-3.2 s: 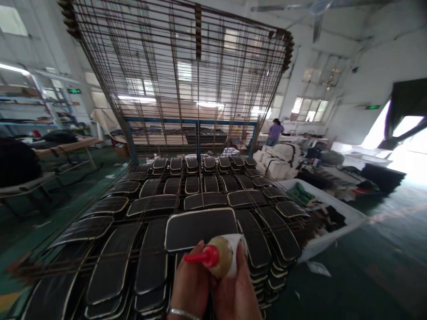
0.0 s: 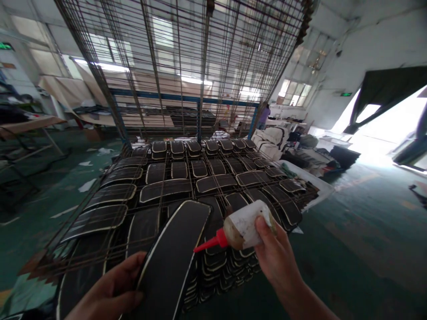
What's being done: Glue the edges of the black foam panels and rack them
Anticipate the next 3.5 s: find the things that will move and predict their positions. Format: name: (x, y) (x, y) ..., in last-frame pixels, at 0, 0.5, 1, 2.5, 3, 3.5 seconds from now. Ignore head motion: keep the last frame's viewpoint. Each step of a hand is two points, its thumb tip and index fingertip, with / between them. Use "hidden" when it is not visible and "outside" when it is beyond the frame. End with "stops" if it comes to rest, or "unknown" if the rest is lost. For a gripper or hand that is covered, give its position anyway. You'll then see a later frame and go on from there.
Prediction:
glue bottle with red nozzle: (244, 228) (244, 240) (247, 257) (236, 229) (263, 232) (292, 199)
black foam panel with pale edging: (173, 260) (171, 258) (169, 241) (195, 247) (216, 238) (228, 225)
left hand: (147, 292)/(153, 254) (155, 272)/(163, 245) (158, 255)/(161, 233) (190, 268)/(187, 243) (211, 263)/(202, 240) (229, 240)/(217, 224)
right hand: (258, 217)/(250, 214) (259, 233)/(252, 218) (264, 267)/(255, 230) (247, 222)/(247, 209) (275, 212)/(264, 210) (290, 201)/(280, 202)

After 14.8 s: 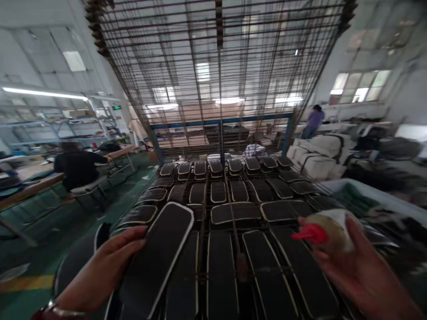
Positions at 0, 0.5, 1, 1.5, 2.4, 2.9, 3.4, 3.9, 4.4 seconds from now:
glue bottle with red nozzle: (328, 232) (312, 221) (311, 226) (312, 233) (325, 240) (316, 232) (314, 253) (307, 289) (328, 267)
black foam panel with pale edging: (158, 260) (229, 296) (227, 304) (223, 310) (217, 280) (223, 276) (222, 280) (214, 280) (213, 251)
left hand: (163, 240)/(164, 233) (218, 273)/(227, 268) (214, 280)/(224, 275) (209, 285)/(219, 280) (204, 264)/(203, 249) (216, 264)/(212, 248) (217, 254)/(216, 244) (208, 244)/(209, 234) (189, 238)/(190, 234)
right hand: (332, 222)/(318, 215) (331, 206)/(315, 210) (327, 212)/(311, 209) (327, 220)/(315, 209) (349, 226)/(328, 214) (334, 220)/(321, 217) (332, 240)/(319, 230) (333, 285)/(310, 251) (359, 270)/(333, 239)

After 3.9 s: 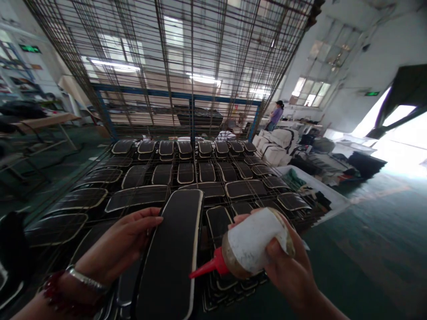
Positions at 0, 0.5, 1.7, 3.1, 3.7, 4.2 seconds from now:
glue bottle with red nozzle: (252, 244) (270, 226) (255, 214) (278, 272) (260, 228) (278, 221)
black foam panel with pale edging: (171, 254) (173, 228) (178, 253) (183, 227) (178, 216) (190, 201)
left hand: (167, 222)/(169, 212) (146, 219)/(146, 215) (166, 224)/(166, 213) (153, 228)/(151, 225) (156, 224)/(149, 221) (187, 217)/(182, 212)
right hand: (271, 238)/(258, 215) (290, 224)/(276, 204) (269, 205)/(262, 194) (303, 279)/(285, 239) (276, 217)/(264, 212) (289, 218)/(265, 212)

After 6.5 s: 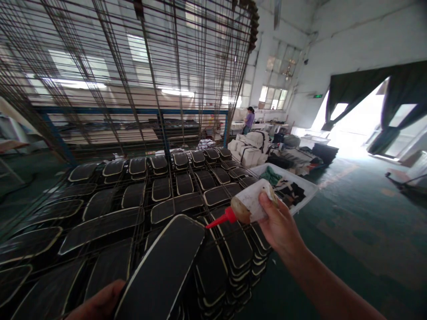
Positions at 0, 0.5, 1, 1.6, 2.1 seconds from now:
glue bottle with red nozzle: (250, 203) (246, 213) (236, 231) (231, 254) (226, 262)
black foam panel with pale edging: hidden hidden (162, 274) (154, 272) (153, 258)
right hand: (261, 193)/(256, 191) (257, 203)/(251, 200) (246, 218)/(242, 214) (242, 251)/(236, 226) (237, 258)/(234, 227)

